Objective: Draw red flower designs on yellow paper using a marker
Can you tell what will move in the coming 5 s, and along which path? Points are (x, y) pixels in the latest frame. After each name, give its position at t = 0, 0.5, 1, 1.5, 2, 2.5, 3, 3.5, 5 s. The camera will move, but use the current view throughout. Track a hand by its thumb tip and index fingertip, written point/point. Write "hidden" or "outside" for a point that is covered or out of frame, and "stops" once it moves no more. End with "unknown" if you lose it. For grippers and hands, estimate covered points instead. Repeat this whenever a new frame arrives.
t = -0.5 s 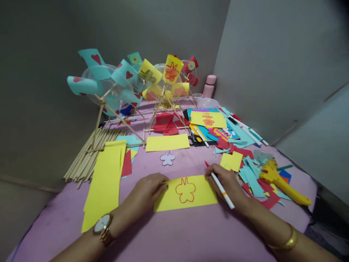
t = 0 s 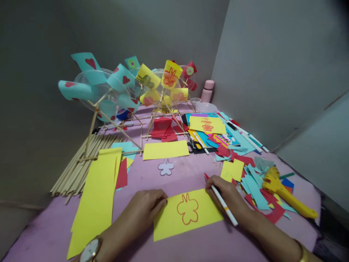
white marker with red tip: (222, 202) (221, 204) (217, 223) (223, 212) (215, 202) (216, 201) (229, 194) (226, 199) (218, 197)
left hand: (166, 200)/(168, 207) (167, 218)/(172, 213) (172, 239)/(177, 216) (169, 227)/(175, 226) (168, 223)/(176, 219) (173, 203)/(173, 198) (167, 174)/(166, 166) (169, 170)/(170, 160) (180, 220)/(181, 207)
right hand: (213, 190)/(208, 194) (209, 191)/(208, 197) (202, 216)/(201, 214) (199, 198)/(198, 201) (195, 196)/(197, 197) (194, 193)/(196, 196) (205, 183)/(208, 186) (203, 189)/(205, 191) (198, 189)/(200, 191)

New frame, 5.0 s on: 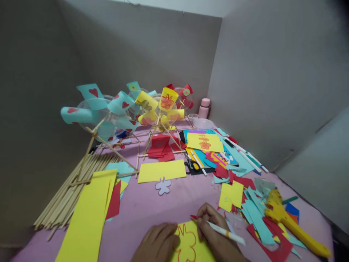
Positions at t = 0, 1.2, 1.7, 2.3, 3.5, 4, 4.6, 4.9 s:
white marker with red tip: (219, 229) (224, 244) (225, 244) (239, 242) (208, 254) (205, 254) (206, 258) (204, 258)
left hand: (177, 259)/(178, 241) outside/(162, 244) (179, 238)/(183, 241) (164, 230)/(165, 237) (169, 259)/(177, 235) (169, 260)/(177, 234) (169, 260)/(177, 234) outside/(177, 236)
right hand: (196, 219)/(199, 221) (201, 225)/(204, 228) (199, 226)/(204, 229) (211, 218)/(216, 222) (193, 246)/(200, 250) (193, 247)/(198, 252) stops

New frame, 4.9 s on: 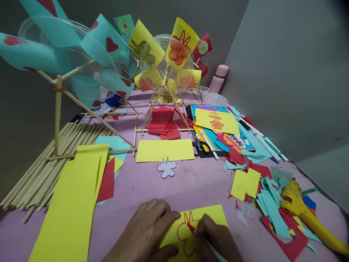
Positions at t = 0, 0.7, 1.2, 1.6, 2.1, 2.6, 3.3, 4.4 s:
white marker with red tip: (213, 249) (211, 250) (209, 251) (209, 252) (207, 254) (206, 254) (206, 257) (213, 260)
right hand: (199, 238)/(202, 242) (199, 241)/(201, 244) (199, 242)/(198, 246) (199, 245)/(197, 247) (199, 247)/(196, 253) (198, 249)/(193, 255) (197, 251)/(190, 259) (200, 252)/(192, 261)

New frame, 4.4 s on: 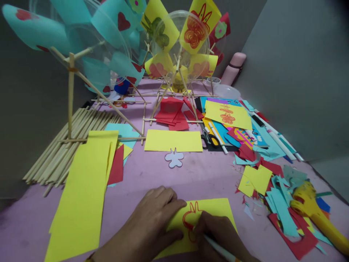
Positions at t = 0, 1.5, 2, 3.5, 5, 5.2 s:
white marker with red tip: (216, 246) (228, 242) (225, 243) (229, 241) stops
right hand: (204, 238)/(196, 245) (201, 234)/(205, 235) (200, 234)/(205, 236) (206, 234)/(208, 235) (207, 225)/(210, 228) (206, 225)/(209, 229)

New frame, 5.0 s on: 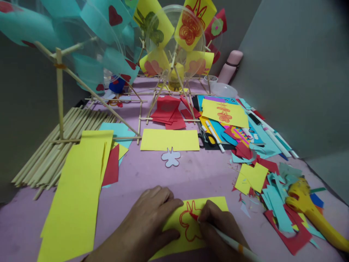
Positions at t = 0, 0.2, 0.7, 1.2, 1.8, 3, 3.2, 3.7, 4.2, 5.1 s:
white marker with red tip: (225, 238) (224, 238) (223, 240) (220, 241) (219, 242) (221, 242) (222, 241) (225, 239) (228, 239) (231, 246)
right hand: (203, 225)/(206, 227) (202, 225)/(206, 229) (200, 226)/(203, 229) (197, 229)/(200, 230) (197, 231)/(199, 232) (200, 234)/(201, 234) (201, 234)/(202, 235) (201, 234)/(204, 233) (203, 233)/(207, 233) (205, 235)/(205, 240)

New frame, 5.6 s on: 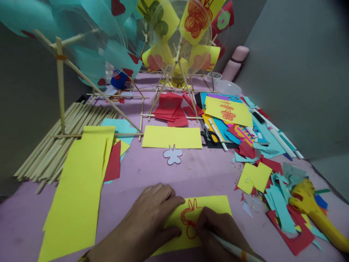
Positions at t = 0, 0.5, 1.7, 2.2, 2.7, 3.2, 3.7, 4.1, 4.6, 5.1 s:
white marker with red tip: (227, 245) (230, 245) (235, 232) (224, 243) (222, 240) (222, 240) (224, 240) stops
left hand: (176, 229)/(185, 209) (175, 228)/(185, 208) (172, 227)/(186, 212) (174, 225)/(184, 215) (176, 225)/(185, 212) stops
right hand: (202, 232)/(200, 238) (205, 232)/(205, 235) (209, 218)/(211, 223) (209, 227)/(203, 230) (208, 225)/(201, 228) (207, 226)/(202, 227) (209, 224)/(204, 225) stops

